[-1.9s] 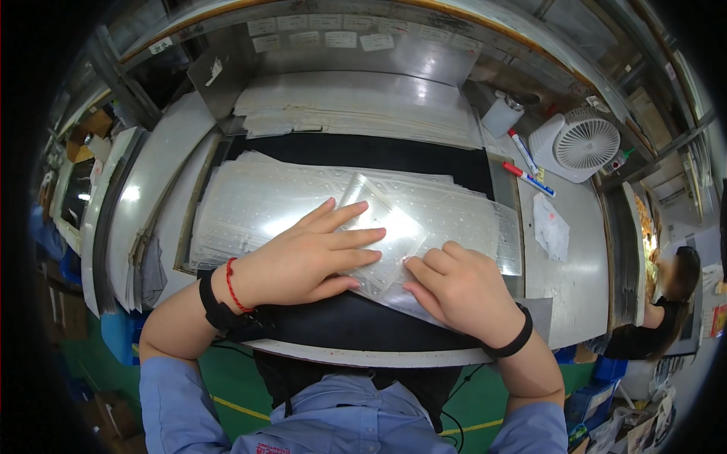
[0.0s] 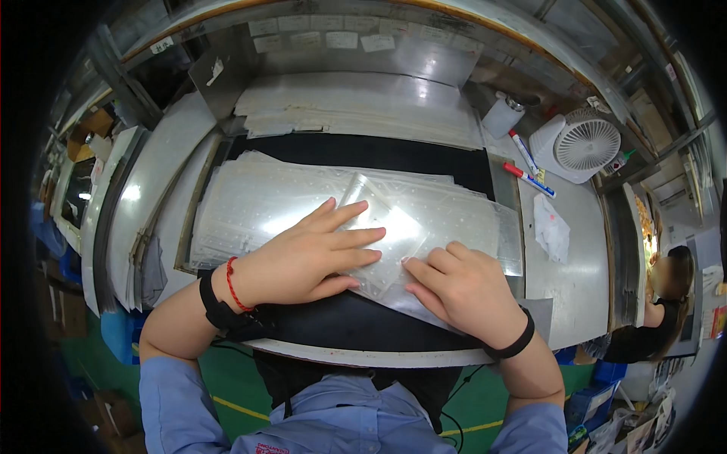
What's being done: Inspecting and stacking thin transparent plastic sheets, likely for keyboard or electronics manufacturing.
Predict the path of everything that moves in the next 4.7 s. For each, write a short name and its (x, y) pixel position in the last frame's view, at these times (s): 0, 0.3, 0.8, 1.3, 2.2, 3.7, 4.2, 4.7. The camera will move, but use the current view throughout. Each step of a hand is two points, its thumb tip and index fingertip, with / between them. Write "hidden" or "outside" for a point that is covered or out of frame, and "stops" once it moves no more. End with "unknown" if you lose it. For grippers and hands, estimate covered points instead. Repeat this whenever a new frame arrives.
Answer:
transparent plastic circuit sheet: (392, 232) (385, 228) (374, 203) (364, 136) (353, 111) stops
transparent plastic circuit sheet: hidden hidden hidden (351, 221) (346, 219) (391, 228) stops
left hand: (353, 284)/(372, 259) (338, 271)/(358, 242) (261, 160)/(277, 151) (223, 127)/(236, 110) (218, 124)/(231, 117) (349, 281)/(368, 251) stops
right hand: (417, 288)/(417, 271) (472, 243)/(484, 239) (505, 208)/(506, 191) (508, 201)/(517, 181) (479, 231)/(483, 215) (406, 301)/(399, 276) (408, 305)/(401, 273) (407, 304)/(402, 267)

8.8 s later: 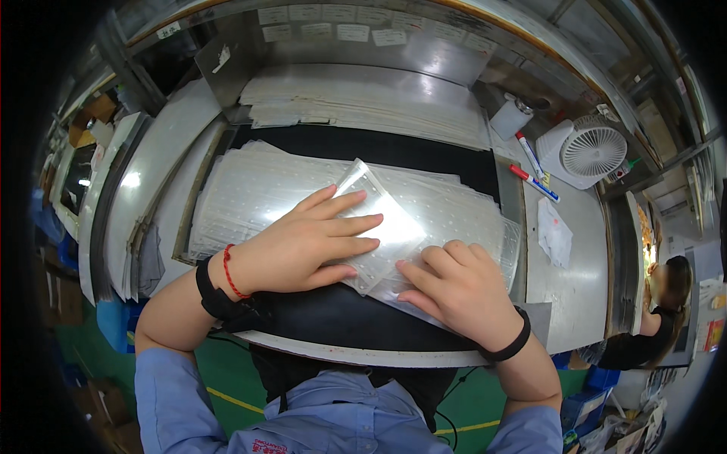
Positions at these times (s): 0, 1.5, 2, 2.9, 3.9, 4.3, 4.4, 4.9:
transparent plastic circuit sheet: (391, 225) (374, 188) (368, 106) stops
transparent plastic circuit sheet: hidden hidden (354, 213) (372, 206) (386, 228) (391, 220) (388, 222) (371, 199)
right hand: (411, 299)/(410, 271) (523, 197)/(526, 186) (475, 241)/(483, 209) (524, 197)/(519, 192) (480, 237)/(483, 209) (517, 207)/(513, 201) stops

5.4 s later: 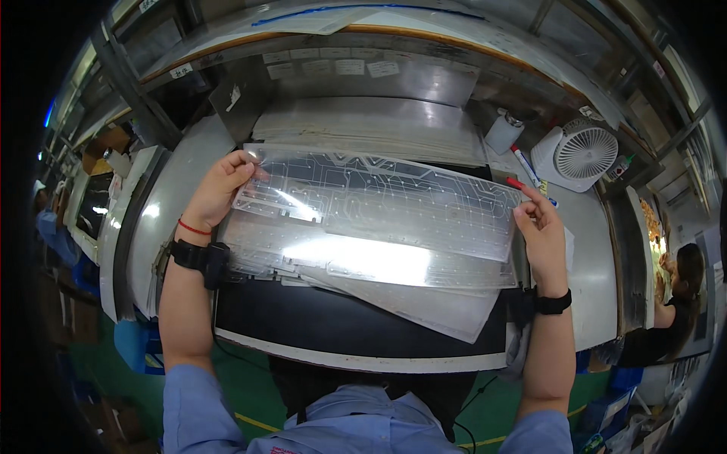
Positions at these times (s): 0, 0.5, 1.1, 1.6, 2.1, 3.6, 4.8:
transparent plastic circuit sheet: (381, 204) (391, 221) (396, 229) (393, 228) (395, 227) (393, 253) (393, 213)
left hand: (252, 165)/(260, 162) (273, 191)/(278, 170) (331, 286)/(343, 266) (328, 283)/(340, 264) (328, 279)/(336, 265) (324, 262)/(323, 244) (332, 352)/(351, 335)
right hand: (515, 212)/(521, 189) (521, 211)/(517, 201) (513, 212)/(509, 203) (513, 212)/(509, 202) (512, 212)/(507, 202) (517, 239)/(521, 243) (532, 200)/(526, 194)

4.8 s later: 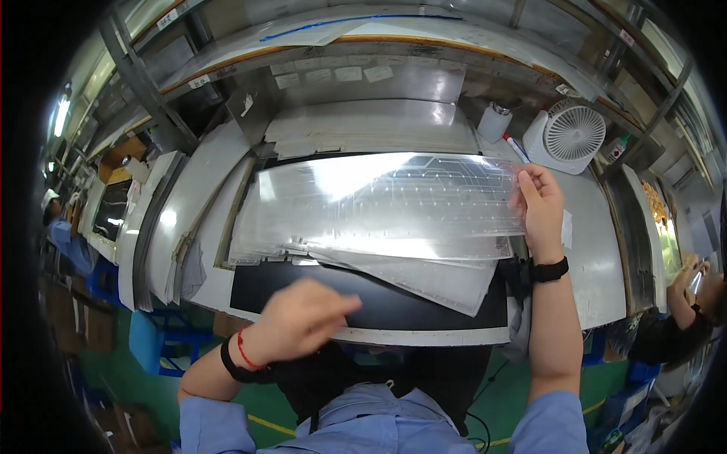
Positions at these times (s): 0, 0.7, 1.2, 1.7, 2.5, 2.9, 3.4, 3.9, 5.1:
transparent plastic circuit sheet: (392, 196) (398, 204) (397, 204) (393, 200) (389, 199) (384, 201) (386, 204) (381, 207) (373, 217)
left hand: (336, 322)/(353, 303) (322, 266)/(324, 244) (328, 267)/(335, 237) (323, 320)/(323, 311) (274, 247)/(283, 258) (255, 134)/(267, 136) (266, 164)/(271, 159) (270, 163)/(274, 159) (256, 163)/(266, 160)
right hand: (521, 177)/(515, 173) (503, 182)/(499, 179) (501, 182)/(498, 178) (498, 181)/(495, 177) (495, 179)/(486, 169) (493, 186)/(486, 169) (489, 210)/(499, 173) (480, 223)/(487, 179) (503, 191)/(502, 181)

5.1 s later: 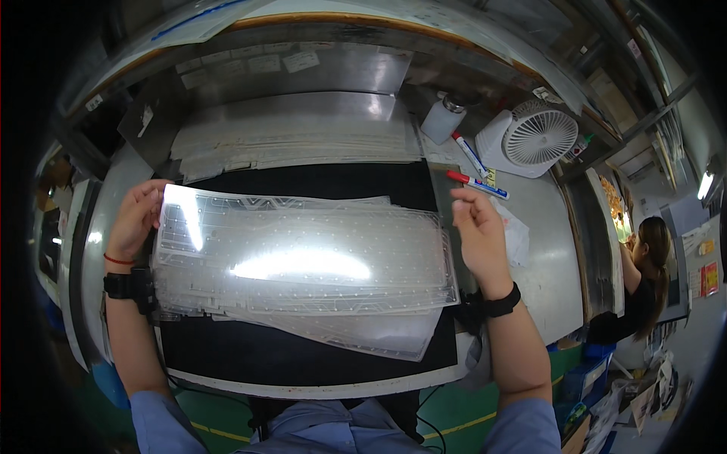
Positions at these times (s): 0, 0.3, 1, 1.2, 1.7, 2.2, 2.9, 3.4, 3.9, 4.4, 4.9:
transparent plastic circuit sheet: (298, 241) (300, 239) (298, 219) (299, 189) (297, 233) (296, 237) (297, 238) (298, 238) (297, 237) (299, 238) (301, 232)
left hand: (160, 193)/(172, 186) (170, 208)/(177, 206) (157, 190)/(162, 186) (151, 184)/(154, 182) (156, 179)/(166, 173) (158, 176)/(172, 169) (156, 178)/(169, 170) (157, 176)/(169, 169) (157, 177)/(169, 170) (159, 179)/(170, 169) (155, 181)/(170, 180)
right hand: (452, 210)/(451, 195) (419, 246)/(427, 203) (441, 212)/(438, 203) (449, 226)/(449, 217) (422, 290)/(411, 286) (412, 305)/(396, 297) (409, 308)/(397, 298) (410, 311)/(397, 300) (411, 311)/(400, 299) (402, 313)/(400, 297) (447, 238)/(454, 231)

